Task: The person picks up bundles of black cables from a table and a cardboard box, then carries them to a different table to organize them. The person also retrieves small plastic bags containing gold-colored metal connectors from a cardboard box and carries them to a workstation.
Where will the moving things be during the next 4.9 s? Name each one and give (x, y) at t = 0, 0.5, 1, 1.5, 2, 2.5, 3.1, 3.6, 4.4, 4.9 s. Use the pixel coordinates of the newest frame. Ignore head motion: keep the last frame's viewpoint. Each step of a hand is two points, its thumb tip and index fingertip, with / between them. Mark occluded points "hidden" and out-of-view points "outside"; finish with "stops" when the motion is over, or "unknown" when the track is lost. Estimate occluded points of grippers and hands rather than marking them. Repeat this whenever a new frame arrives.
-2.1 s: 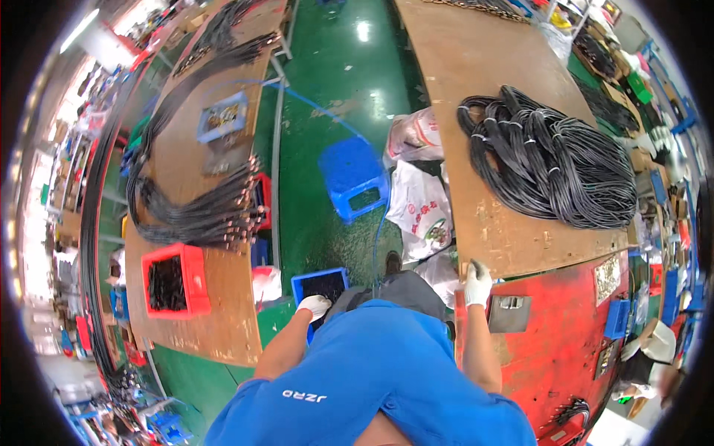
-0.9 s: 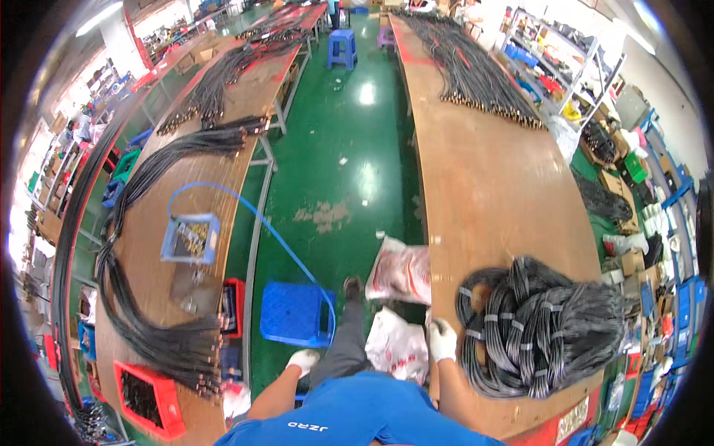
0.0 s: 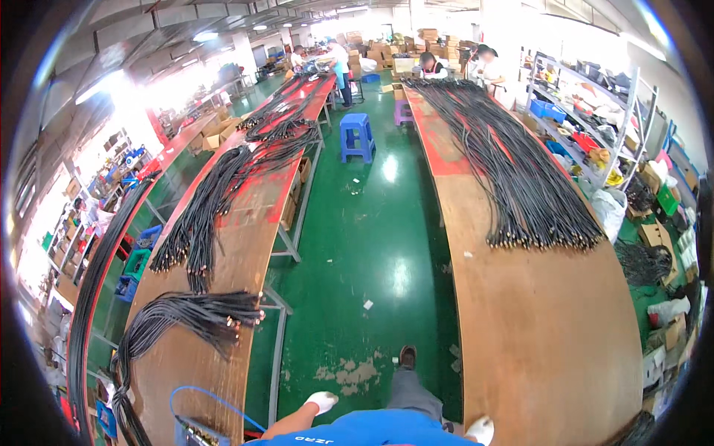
left hand: (338, 399)/(335, 399) (353, 271)/(352, 276) (323, 270)/(318, 279) (351, 178)/(349, 184) (342, 182)/(339, 187) (352, 126)/(351, 129) (354, 125)/(354, 129) (350, 111)/(350, 114) (337, 102)/(336, 104) (346, 87)/(345, 90)
right hand: (488, 416)/(484, 423) (462, 246)/(464, 246) (439, 231)/(441, 235) (426, 166)/(427, 169) (413, 136)/(416, 139) (413, 130)/(415, 133) (395, 98)/(396, 100) (376, 87)/(376, 90) (363, 75)/(363, 76) (371, 75)/(372, 78)

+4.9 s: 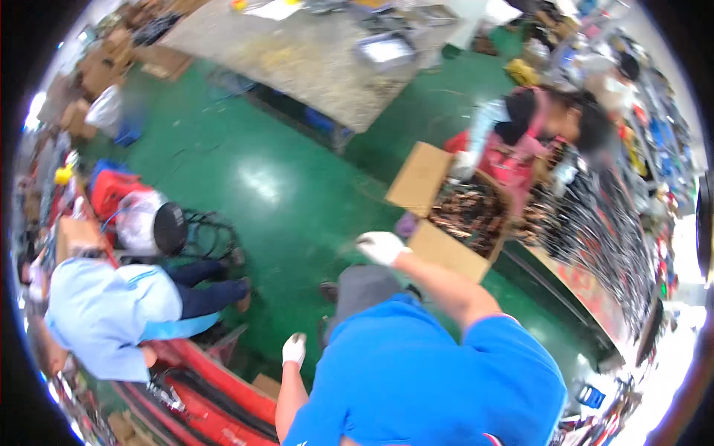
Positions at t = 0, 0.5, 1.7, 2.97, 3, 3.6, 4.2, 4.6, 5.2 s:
left hand: (302, 335)/(300, 334) (233, 251)/(233, 253) (147, 119)/(148, 125) (133, 64)/(133, 68) (135, 62)/(135, 65) (154, 24)/(154, 25) outside outside outside
right hand: (360, 248)/(360, 244) (327, 180)/(328, 181) (196, 55)/(196, 57) (170, 43)/(175, 44) (169, 45)/(174, 45) (199, 20)/(203, 25) (229, 14)/(231, 18) outside outside

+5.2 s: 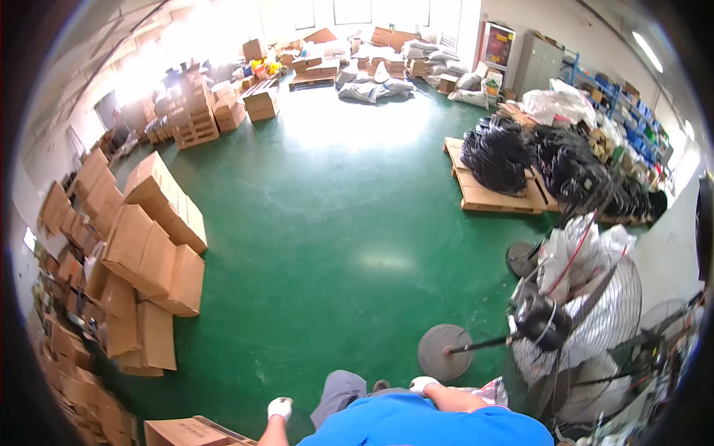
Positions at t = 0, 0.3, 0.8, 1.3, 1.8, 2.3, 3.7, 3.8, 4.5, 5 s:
left hand: (291, 400)/(290, 401) (310, 373)/(307, 377) (311, 205)/(310, 209) (311, 220)/(307, 227) (336, 176)/(332, 183) (357, 113)/(356, 118) (393, 84)/(392, 87) (396, 84)/(394, 88) (408, 83)/(406, 87) (419, 61)/(419, 64)
right hand: (410, 394)/(411, 391) (407, 357)/(408, 360) (387, 264)/(389, 269) (392, 198)/(390, 203) (407, 167)/(408, 172) (411, 156)/(411, 161) (435, 111)/(434, 114) (434, 106)/(433, 110) (443, 82)/(443, 83) (455, 86)/(455, 85)

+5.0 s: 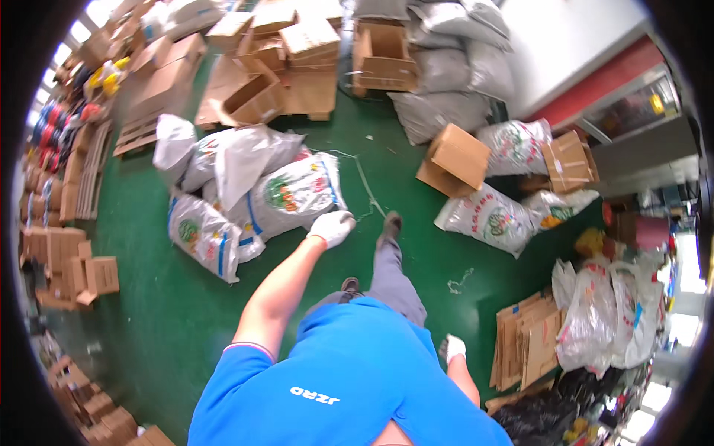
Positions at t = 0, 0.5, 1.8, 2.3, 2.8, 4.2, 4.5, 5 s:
left hand: (352, 222)/(351, 221) (301, 209)/(297, 216) (274, 84)/(274, 91) (271, 49)/(265, 51) (291, 44)/(284, 55) (265, 69)/(250, 72) (265, 66)/(253, 73) (260, 62)/(258, 67)
right hand: (447, 335)/(449, 339) (460, 170)/(461, 173) (300, 38)/(302, 42) (273, 67)/(274, 73) (272, 78)/(274, 83) (265, 64)/(265, 68) (266, 65)/(267, 69) (267, 69)/(268, 73)

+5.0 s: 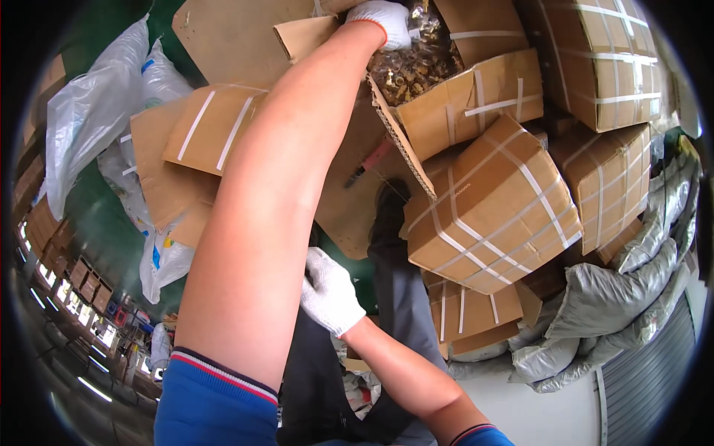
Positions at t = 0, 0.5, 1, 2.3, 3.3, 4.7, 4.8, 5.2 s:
large clear bag of gold connectors: (415, 39) (399, 63) (397, 228) hidden hidden hidden hidden (485, 249)
small clear bag of gold connectors: hidden hidden hidden hidden (399, 42) (407, 35) (423, 45) (416, 38)
left hand: (417, 35)/(399, 30) (417, 45)/(395, 36) (352, 274)/(337, 259) (395, 33)/(399, 23) (373, 45)/(365, 54) (435, 70)/(424, 64) (412, 65)/(411, 67) (370, 36)/(382, 17)
right hand: (294, 267)/(294, 256) (322, 252)/(321, 241) (425, 233)/(368, 191) unknown

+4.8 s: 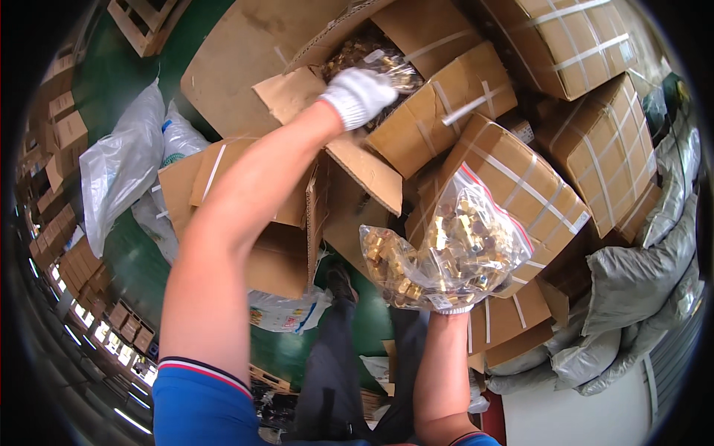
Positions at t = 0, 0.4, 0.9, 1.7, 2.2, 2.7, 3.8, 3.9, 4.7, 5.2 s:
large clear bag of gold connectors: hidden (472, 247) (538, 252) (524, 228) (513, 227) (517, 264) (430, 403) (421, 402) (378, 431) (251, 402)
small clear bag of gold connectors: (385, 71) (376, 67) (373, 66) (346, 78) (333, 100) (248, 302) (292, 396) (304, 401) (354, 414) (303, 414)
left hand: (380, 92)/(380, 94) (336, 77)/(342, 57) (374, 79)/(367, 79) (327, 81)/(310, 87) (307, 125)/(300, 135) (238, 327)/(248, 339) (288, 403)/(297, 400) (299, 409)/(308, 405) (349, 418)/(357, 414) (307, 419)/(312, 416)

